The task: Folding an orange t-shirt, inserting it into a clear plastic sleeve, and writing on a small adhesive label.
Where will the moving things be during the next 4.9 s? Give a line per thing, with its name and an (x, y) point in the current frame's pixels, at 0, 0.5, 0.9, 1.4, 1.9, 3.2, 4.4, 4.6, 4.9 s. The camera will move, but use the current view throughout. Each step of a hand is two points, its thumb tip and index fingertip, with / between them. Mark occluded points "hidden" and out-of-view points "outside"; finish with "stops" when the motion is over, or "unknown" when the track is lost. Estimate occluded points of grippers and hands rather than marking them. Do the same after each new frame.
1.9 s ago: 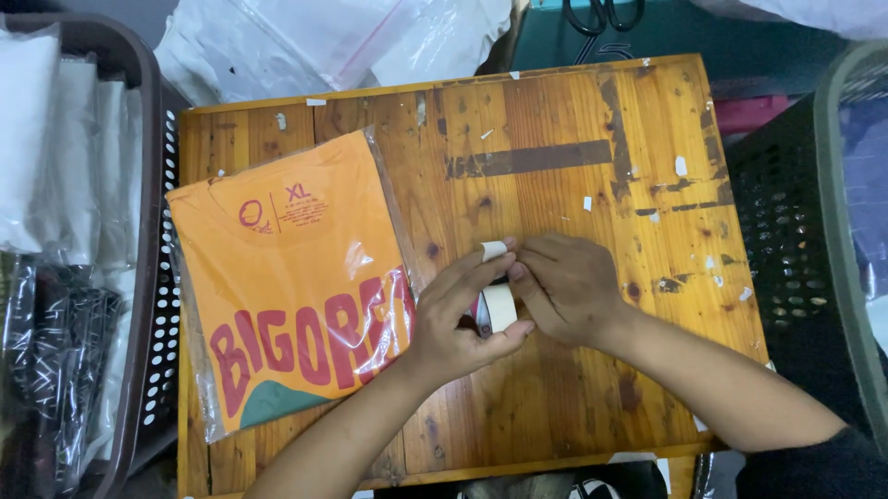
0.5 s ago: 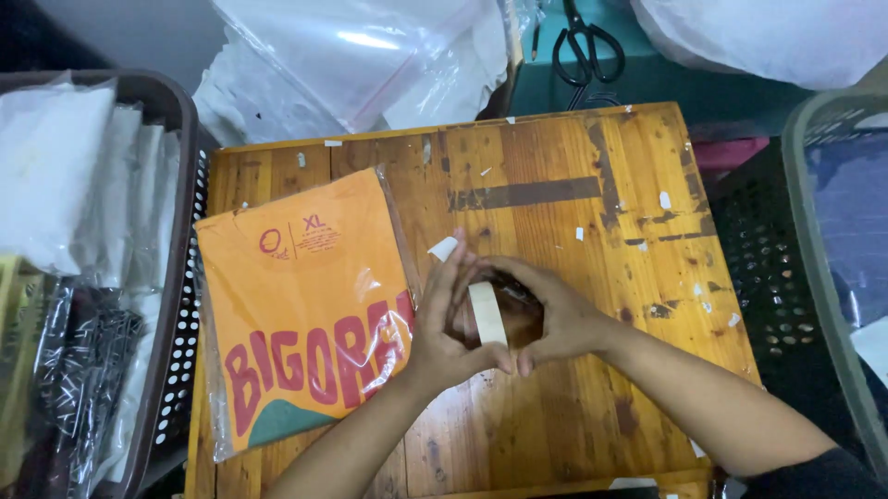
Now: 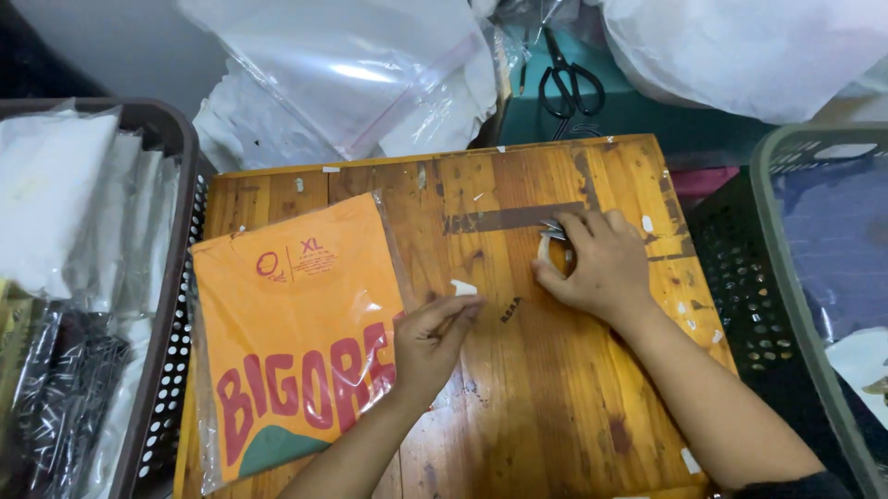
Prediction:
black thread snips: (555, 229) (582, 239) stops
small white tape label: (463, 288) (510, 328) (492, 322) (502, 324) (493, 317) (510, 349) stops
dark green pencil: (524, 58) (524, 58) (524, 58) (524, 58) (524, 58) hidden (519, 70) (518, 112) (517, 235)
left hand: (475, 312)/(481, 301) (499, 338)/(514, 340) (484, 327)/(499, 336) (507, 348)/(494, 304) (488, 317)/(492, 305) (492, 350)/(474, 300) (507, 357)/(505, 356) (501, 358)/(500, 354) (483, 372)/(516, 352)
right hand: (537, 260)/(559, 217) (499, 361)/(482, 320) (501, 330)/(505, 324) (510, 334)/(538, 335) (500, 323)/(499, 309) (526, 334)/(521, 297) (515, 83)/(530, 70) (518, 116)/(535, 95) (538, 265)/(537, 260)

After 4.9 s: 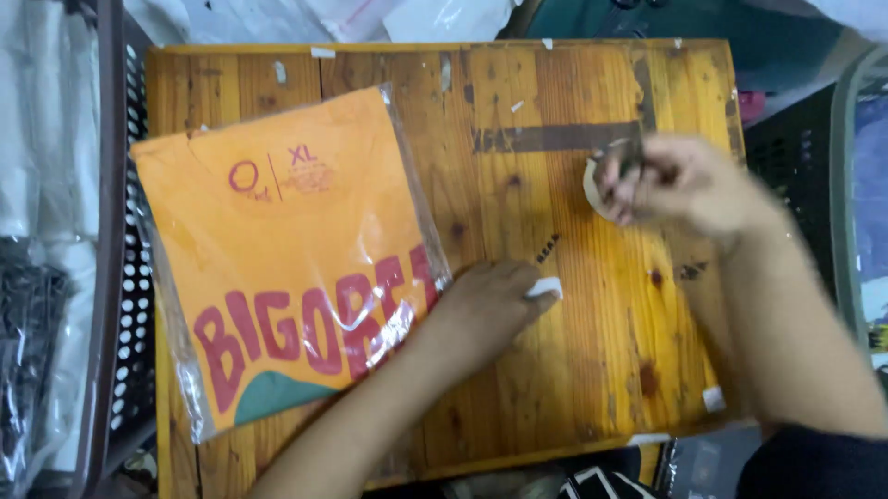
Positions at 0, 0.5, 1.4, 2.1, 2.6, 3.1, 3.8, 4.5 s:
dark green pencil: (629, 164) (644, 324) (547, 284) (561, 280) (564, 281) (569, 280) (580, 279) (586, 282)
left hand: (513, 317)/(551, 296) (512, 341)/(509, 314) (492, 322)/(513, 301) (497, 325)/(513, 299) (499, 326)/(512, 298) (502, 325)/(513, 297) (503, 329)/(516, 295) (507, 331)/(516, 294)
right hand: (609, 200)/(607, 194) (551, 307)/(556, 291) (526, 296)/(555, 307) (532, 293)/(559, 303) (532, 294)/(562, 304) (533, 294)/(562, 305) (536, 290)/(564, 302) (541, 290)/(572, 301)

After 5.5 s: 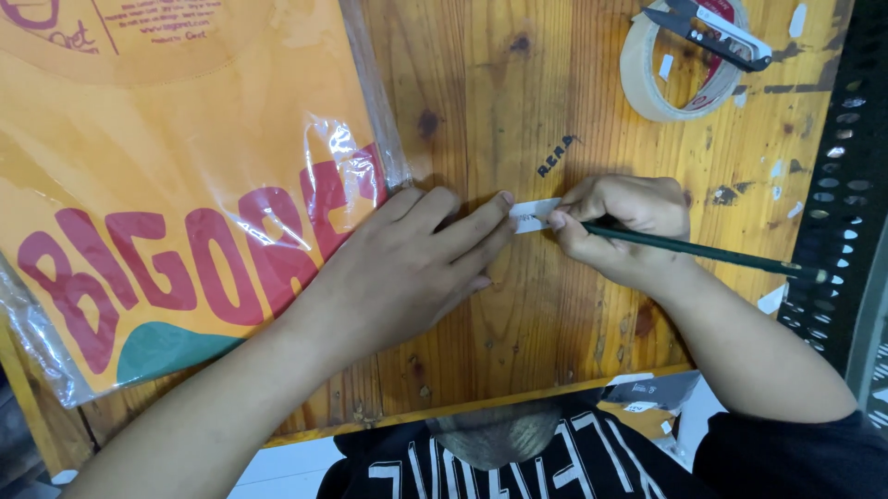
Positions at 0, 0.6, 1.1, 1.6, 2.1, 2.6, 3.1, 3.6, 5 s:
right hand: (546, 214)/(578, 232) (545, 212)/(578, 229) (562, 214)/(595, 236) (550, 214)/(581, 234) (545, 216)/(582, 236) (549, 215)/(588, 237) (564, 212)/(596, 235) (567, 208)/(601, 230) (556, 211)/(591, 229)

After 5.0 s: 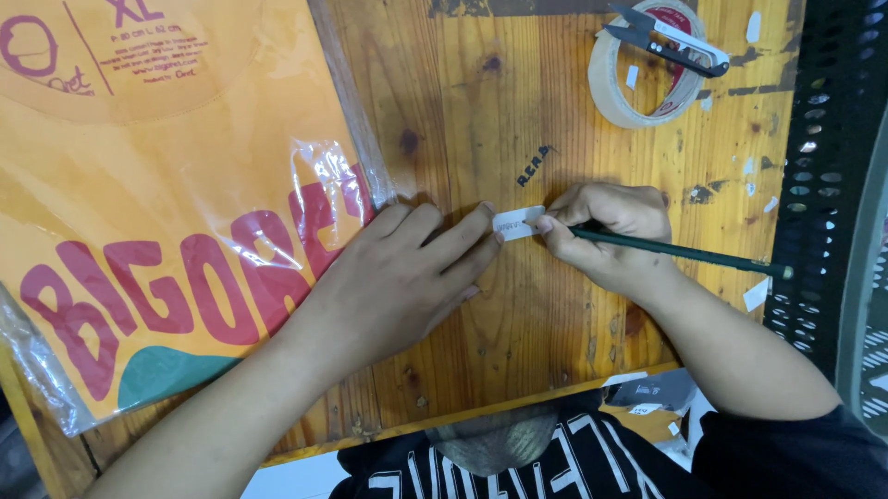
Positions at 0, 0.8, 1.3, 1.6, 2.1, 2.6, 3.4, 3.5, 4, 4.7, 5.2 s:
right hand: (535, 220)/(569, 235) (542, 217)/(568, 235) (534, 221)/(562, 236) (536, 223)/(567, 240) (540, 218)/(575, 239) (539, 218)/(575, 239) (543, 218)/(573, 235) (545, 217)/(576, 237) (550, 217)/(582, 233) (551, 213)/(581, 233) (554, 210)/(584, 231)

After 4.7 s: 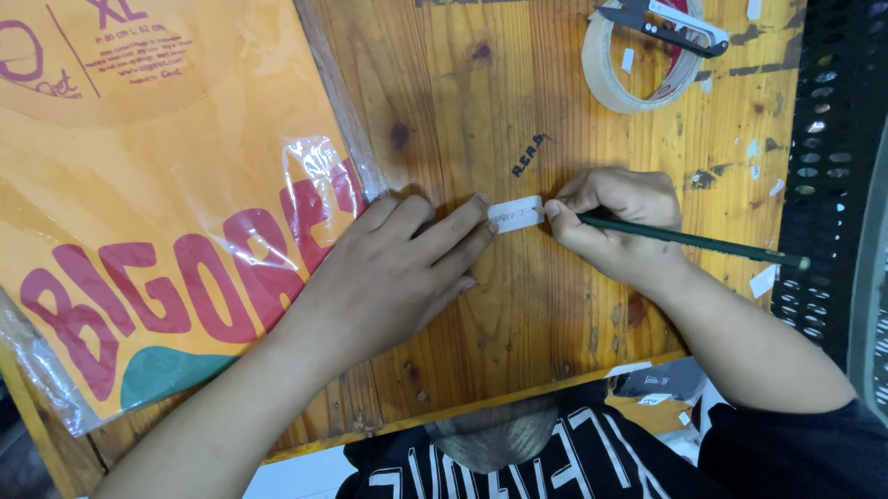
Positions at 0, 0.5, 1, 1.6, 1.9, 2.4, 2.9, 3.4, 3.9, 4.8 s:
dark green pencil: (672, 236) (672, 236) (673, 242) (673, 241) (676, 238) (696, 236) (628, 294) (621, 292) stops
left hand: (471, 277)/(489, 220) (472, 275)/(488, 222) (471, 275)/(486, 217) (471, 276)/(488, 220) (472, 276)/(488, 221) (475, 274)/(488, 222) (478, 269)/(491, 221) (473, 265)/(484, 221) (469, 257)/(484, 222) (468, 257)/(485, 224)
right hand: (544, 204)/(576, 223) (547, 201)/(579, 222) (552, 207)/(579, 225) (553, 204)/(590, 224) (554, 203)/(585, 223) (574, 195)/(598, 217) (531, 238)/(550, 250) (525, 238)/(542, 248) (526, 235)/(552, 251) (526, 232)/(551, 251)

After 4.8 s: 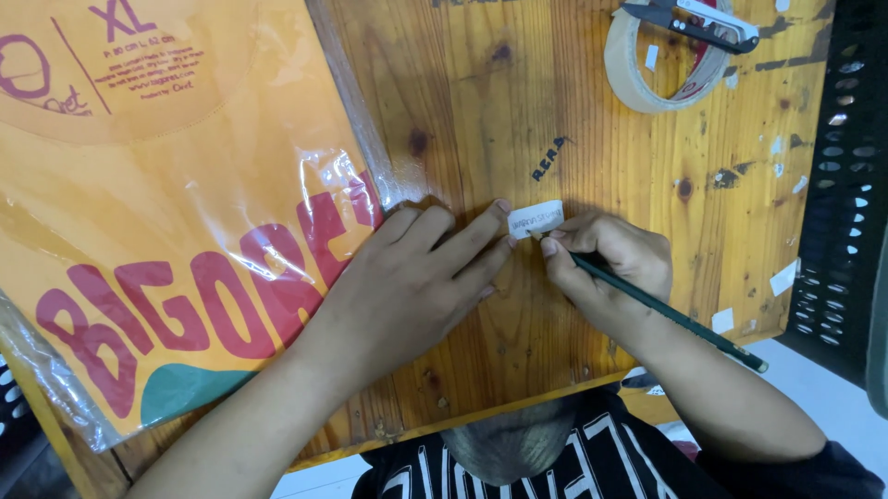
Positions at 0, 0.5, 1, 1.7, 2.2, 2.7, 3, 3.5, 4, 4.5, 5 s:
dark green pencil: (648, 299) (651, 302) (656, 299) (663, 299) (661, 296) (662, 295) (664, 296) (670, 302) (678, 286) (670, 293) (672, 294)
left hand: (488, 269)/(506, 236) (494, 272)/(508, 234) (493, 271)/(507, 235) (495, 276)/(508, 235) (495, 277)/(509, 234) (493, 277)/(509, 235) (494, 273)/(508, 235) (496, 276)/(507, 234) (497, 285)/(518, 222) (496, 285)/(513, 224) (495, 280)/(517, 235)
right hand: (545, 241)/(572, 260) (549, 242)/(575, 261) (553, 240)/(583, 265) (560, 236)/(590, 262) (554, 236)/(584, 261) (557, 234)/(588, 259) (560, 233)/(587, 258) (572, 236)/(593, 260) (571, 230)/(596, 255) stops

